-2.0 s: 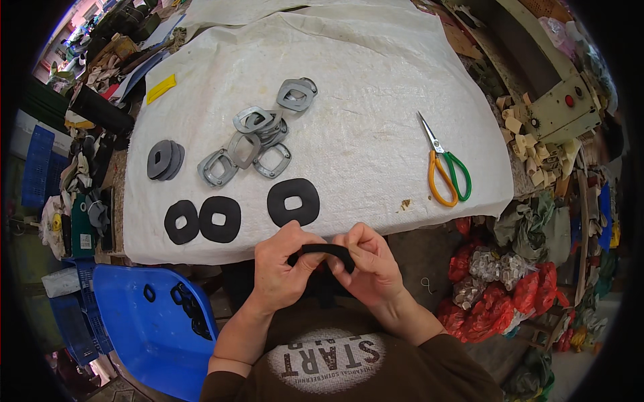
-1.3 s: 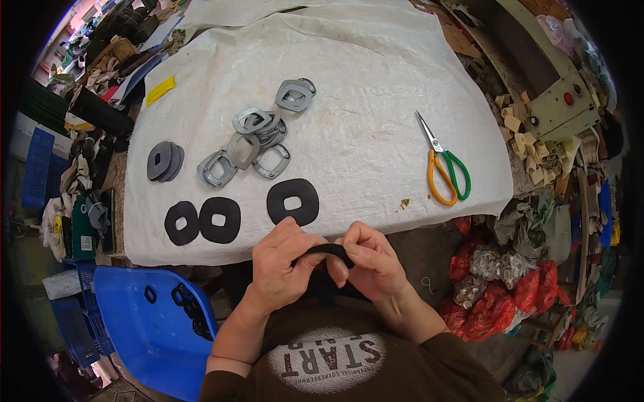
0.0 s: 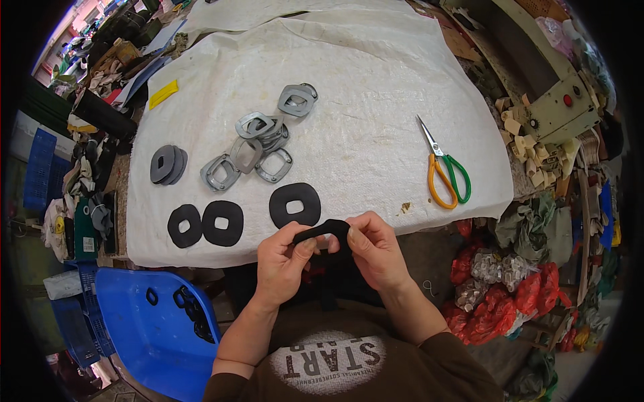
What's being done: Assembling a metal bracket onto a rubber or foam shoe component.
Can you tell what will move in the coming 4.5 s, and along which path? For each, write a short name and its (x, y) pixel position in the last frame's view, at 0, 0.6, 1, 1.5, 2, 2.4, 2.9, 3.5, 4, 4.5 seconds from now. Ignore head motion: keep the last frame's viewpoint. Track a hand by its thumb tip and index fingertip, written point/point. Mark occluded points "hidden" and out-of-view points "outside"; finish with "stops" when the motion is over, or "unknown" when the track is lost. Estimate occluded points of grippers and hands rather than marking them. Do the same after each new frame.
black covered buckle: (323, 230) (330, 249) (331, 248) (329, 251) (332, 249) (327, 238) (318, 240) (331, 259) (326, 245) (333, 260)
left hand: (315, 239)/(320, 236) (314, 247)/(324, 248) (317, 249)/(325, 249) (320, 251)/(326, 250) (323, 251)/(326, 248) (325, 243)/(328, 243) (303, 239)/(303, 237) (322, 258)/(320, 255) (317, 246)/(318, 255) (324, 256)/(325, 260)
right hand: (353, 232)/(344, 233) (363, 245)/(356, 256) (358, 237)/(342, 241) (361, 243)/(356, 252) (356, 237)/(339, 236) (352, 239)/(342, 236) (359, 244)/(352, 220) (358, 254)/(357, 256) (357, 246)/(354, 244) (361, 248)/(357, 250)

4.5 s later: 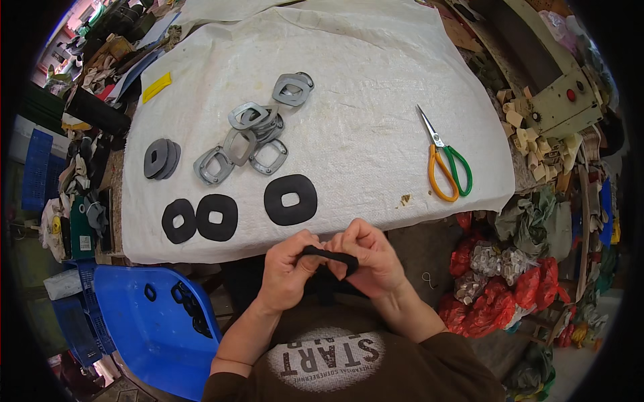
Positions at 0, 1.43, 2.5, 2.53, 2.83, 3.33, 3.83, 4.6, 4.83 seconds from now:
black covered buckle: (329, 255) (327, 251) (329, 239) (327, 237) (334, 244) (332, 240) (333, 258) (333, 252) (343, 239)
left hand: (320, 251)/(322, 255) (329, 252)/(322, 249) (320, 244)/(325, 247) (317, 242)/(323, 245) (325, 248)/(333, 249) (323, 246)/(319, 235) (326, 262)/(319, 253) (332, 254)/(332, 244) (316, 248)/(308, 213)
right hand: (358, 242)/(354, 245) (352, 248)/(351, 249) (349, 244)/(337, 237) (350, 244)/(338, 236) (350, 245)/(344, 235) (351, 239)/(345, 228) (352, 259)/(349, 239) (338, 256)/(345, 247) (353, 248)/(360, 242)

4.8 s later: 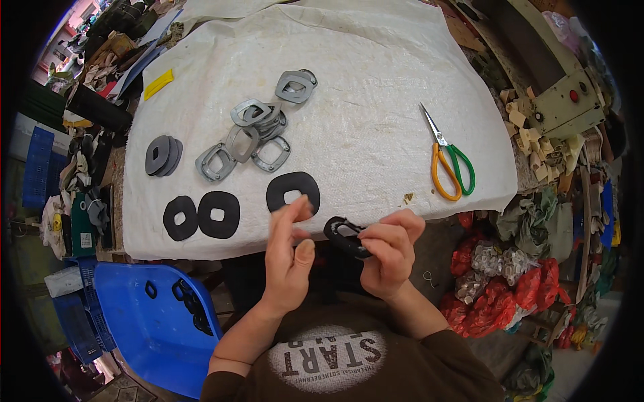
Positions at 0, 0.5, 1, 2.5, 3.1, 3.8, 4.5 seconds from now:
black covered buckle: (347, 237) (331, 245) (335, 257) (323, 239) (325, 244) (207, 268) (195, 302)
left hand: (320, 246)/(312, 211) (316, 242)/(328, 216) (322, 235)/(326, 254) (309, 231)/(316, 243) (317, 228)/(326, 241) (195, 262)/(196, 257) (193, 314)/(186, 313)
right hand: (356, 246)/(364, 241) (354, 231)/(343, 226) (350, 232)/(342, 249) (344, 229)/(339, 245) (329, 253)/(328, 219) (325, 205)/(318, 185) (269, 143)/(250, 140)

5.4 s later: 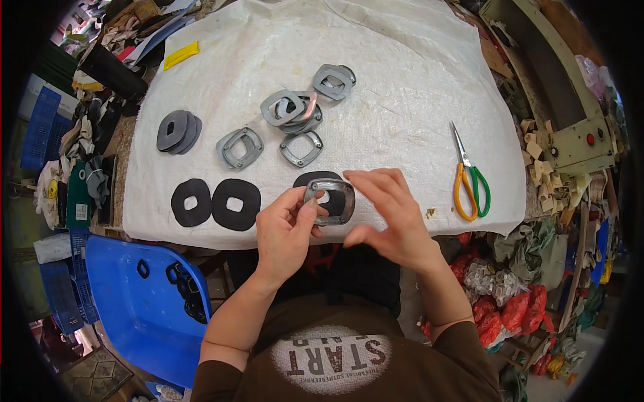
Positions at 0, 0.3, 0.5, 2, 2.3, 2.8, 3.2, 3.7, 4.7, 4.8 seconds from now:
silver metal bracket: (330, 202) (327, 198) (326, 198) (319, 196) (318, 195) (318, 196) (317, 196) (320, 208) (336, 256) (336, 257)
black foam ring pad: (316, 185) (316, 185) (316, 185) (316, 185) (316, 185) (316, 185) (317, 196) (320, 206) (335, 250) (335, 252)
left hand: (316, 202)/(323, 195) (301, 209)/(306, 199) (291, 223)/(288, 201) (300, 226)/(291, 197) (299, 226)/(290, 197) unknown
right hand: (354, 216)/(355, 178) (341, 226)/(342, 183) (340, 220)/(339, 180) (334, 219)/(327, 183) (333, 219)/(326, 183) (333, 218)/(326, 182) (335, 219)/(324, 181) (340, 234)/(335, 199) (361, 247)/(361, 218) (362, 247)/(361, 219)

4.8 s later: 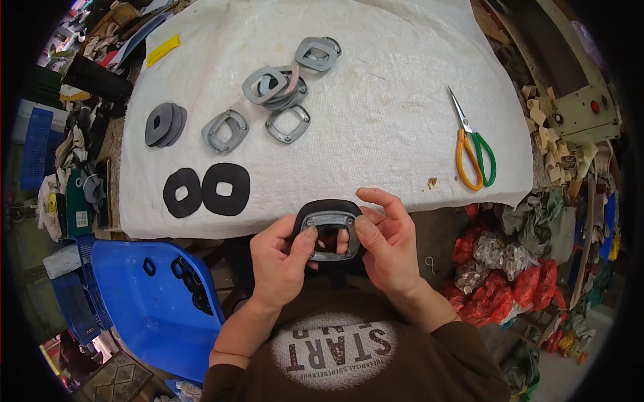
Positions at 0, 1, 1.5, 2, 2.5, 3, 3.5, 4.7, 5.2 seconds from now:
silver metal bracket: (329, 236) (337, 240) (331, 235) (323, 233) (331, 235) (311, 227) (333, 234) (345, 235) (357, 231)
black foam ring pad: (328, 230) (337, 236) (331, 231) (323, 228) (331, 230) (310, 224) (332, 229) (344, 230) (357, 227)
left hand: (312, 228)/(319, 232) (319, 230)/(324, 227) (315, 229)/(318, 226) (308, 232)/(309, 229) (315, 233)/(313, 231) (296, 218)/(299, 221) (318, 233)/(314, 231) (329, 233)/(332, 232) (328, 228)/(339, 220)
right hand: (358, 224)/(355, 193) (396, 195)/(350, 184) (389, 203)/(349, 192) (345, 242)/(354, 200) (343, 242)/(349, 198) (362, 237)/(371, 180) (342, 230)/(346, 191) (357, 227)/(360, 197) (366, 221)/(375, 187)

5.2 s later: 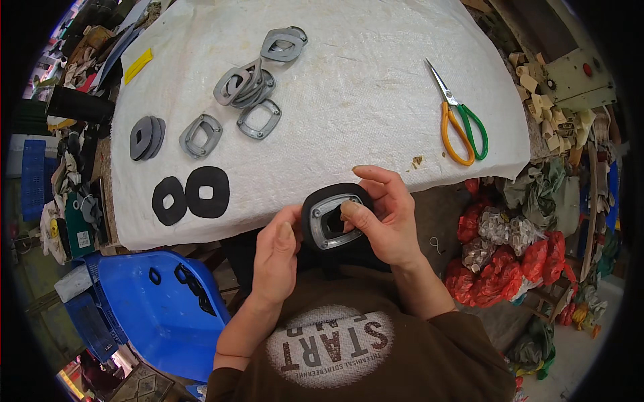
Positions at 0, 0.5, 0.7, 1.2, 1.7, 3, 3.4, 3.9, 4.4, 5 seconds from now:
silver metal bracket: (337, 220) (334, 226) (333, 234) (331, 228) (341, 237) (345, 219) (341, 223) (320, 212) (306, 211) (304, 223)
black foam ring pad: (337, 216) (334, 221) (333, 229) (331, 223) (341, 232) (344, 215) (340, 219) (320, 211) (304, 209) (302, 219)
orange and green scissors: (455, 111) (455, 111) (455, 111) (455, 111) (455, 111) (455, 111) (455, 111) (455, 111) (452, 117) (380, 241)
left hand: (305, 220)/(319, 211) (313, 223)/(332, 223) (303, 233)/(322, 242) (312, 226)/(321, 232) (320, 232)/(323, 246) (315, 222)/(333, 218) (320, 224)/(335, 225) (299, 211)/(313, 207) (286, 212)/(297, 207) (283, 228)/(288, 225)
right hand: (346, 209)/(353, 172) (346, 219)/(352, 181) (347, 223)/(357, 187) (342, 227)/(347, 188) (337, 234)/(341, 206) (348, 207)/(355, 179) (343, 206)/(350, 174) (444, 147)/(447, 132) (454, 152)/(464, 119) (392, 267)/(390, 211)

